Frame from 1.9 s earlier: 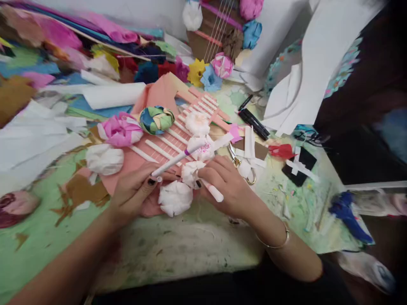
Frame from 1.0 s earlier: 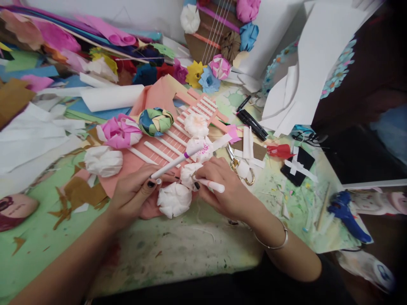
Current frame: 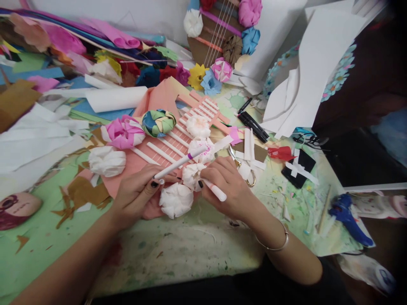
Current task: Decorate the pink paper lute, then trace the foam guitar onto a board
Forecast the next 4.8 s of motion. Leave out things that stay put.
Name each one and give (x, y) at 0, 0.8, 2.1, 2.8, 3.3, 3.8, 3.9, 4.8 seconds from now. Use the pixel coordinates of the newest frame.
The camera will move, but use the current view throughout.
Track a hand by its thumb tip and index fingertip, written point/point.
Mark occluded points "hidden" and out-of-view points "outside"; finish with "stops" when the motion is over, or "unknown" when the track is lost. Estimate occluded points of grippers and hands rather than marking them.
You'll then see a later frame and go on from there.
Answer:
white marker with peach band: (214, 189) (232, 170) (231, 174) (229, 180) (234, 172) (232, 174) (230, 175) (228, 180)
right hand: (205, 180)/(202, 183) (214, 174)/(214, 175) (214, 175)/(215, 178) (213, 178)/(211, 181) (219, 175)/(216, 173) (216, 178)/(212, 175) (215, 178)/(211, 176) (212, 183)/(208, 184)

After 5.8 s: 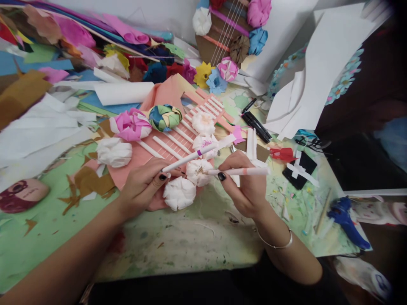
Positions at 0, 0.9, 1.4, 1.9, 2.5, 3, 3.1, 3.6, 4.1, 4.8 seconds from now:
white marker with peach band: (238, 172) (235, 170) (235, 172) (239, 169) (238, 167) (233, 168) (234, 168) (230, 171) (233, 175) (236, 173)
right hand: (222, 174)/(219, 175) (221, 174)/(218, 176) (221, 174)/(220, 177) (224, 170)/(222, 172) (224, 169)/(221, 169) (220, 171)/(217, 168) (220, 170)/(217, 168) (216, 174)/(212, 171) (217, 177)/(215, 175) (222, 177)/(218, 179)

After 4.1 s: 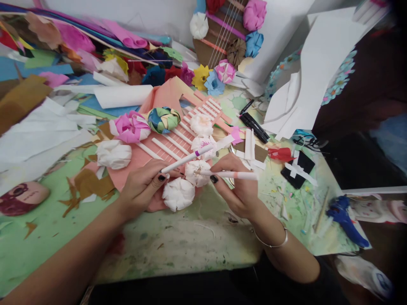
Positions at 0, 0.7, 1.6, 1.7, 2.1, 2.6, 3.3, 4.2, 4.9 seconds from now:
white marker with peach band: (230, 175) (233, 173) (237, 169) (239, 169) (234, 170) (237, 167) (239, 166) (242, 171) (238, 169)
right hand: (215, 177)/(212, 176) (219, 177)/(216, 179) (225, 172)/(223, 173) (225, 172)/(223, 173) (223, 173)/(220, 175) (224, 169)/(221, 170) (224, 168)/(222, 167) (226, 172)/(224, 174) (225, 171)/(223, 172)

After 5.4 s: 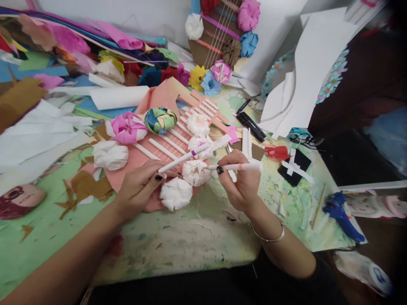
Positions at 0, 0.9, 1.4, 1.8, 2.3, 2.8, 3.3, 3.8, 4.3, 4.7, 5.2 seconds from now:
white marker with peach band: (235, 167) (230, 169) (231, 167) (232, 165) (228, 170) (226, 170) (223, 175) (226, 178) (234, 176) stops

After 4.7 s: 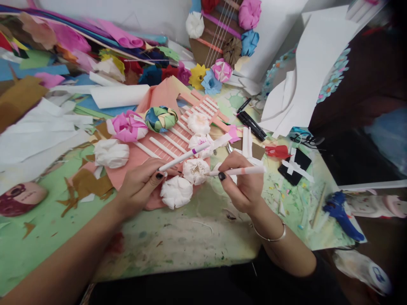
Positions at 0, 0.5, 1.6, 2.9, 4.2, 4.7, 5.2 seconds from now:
white marker with purple band: (188, 154) (188, 155) (188, 155) (187, 154) (192, 155) (196, 166) (200, 180)
white marker with peach band: (238, 171) (235, 171) (231, 177) (238, 173) (215, 176) (208, 177) (210, 185)
left hand: (163, 175)/(178, 174) (164, 175)/(179, 174) (163, 176)/(178, 174) (162, 174)/(179, 173) (166, 174)/(173, 171) (166, 180)/(177, 178) (162, 188)/(174, 185)
right hand: (222, 173)/(220, 177) (220, 172)/(217, 175) (216, 180)/(214, 181) (223, 176)/(221, 176) (214, 182)/(200, 170) (206, 183)/(194, 184) (200, 197)/(184, 195)

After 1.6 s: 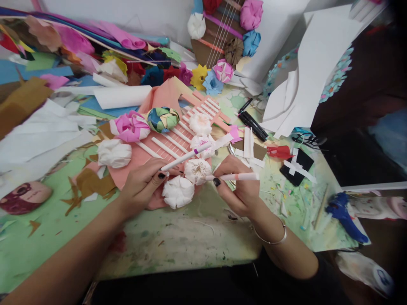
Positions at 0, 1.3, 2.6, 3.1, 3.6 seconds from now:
white marker with purple band: (189, 155) (189, 154) (193, 155) (198, 167) (202, 180)
white marker with peach band: (233, 177) (240, 173) (217, 176) (209, 177) (212, 185)
left hand: (165, 176)/(180, 174) (164, 174)/(180, 173) (168, 174)/(175, 172) (168, 180)/(178, 178) (164, 188)/(176, 185)
right hand: (218, 180)/(216, 182) (225, 176)/(222, 176) (216, 182)/(202, 170) (208, 183)/(196, 184) (202, 197)/(186, 195)

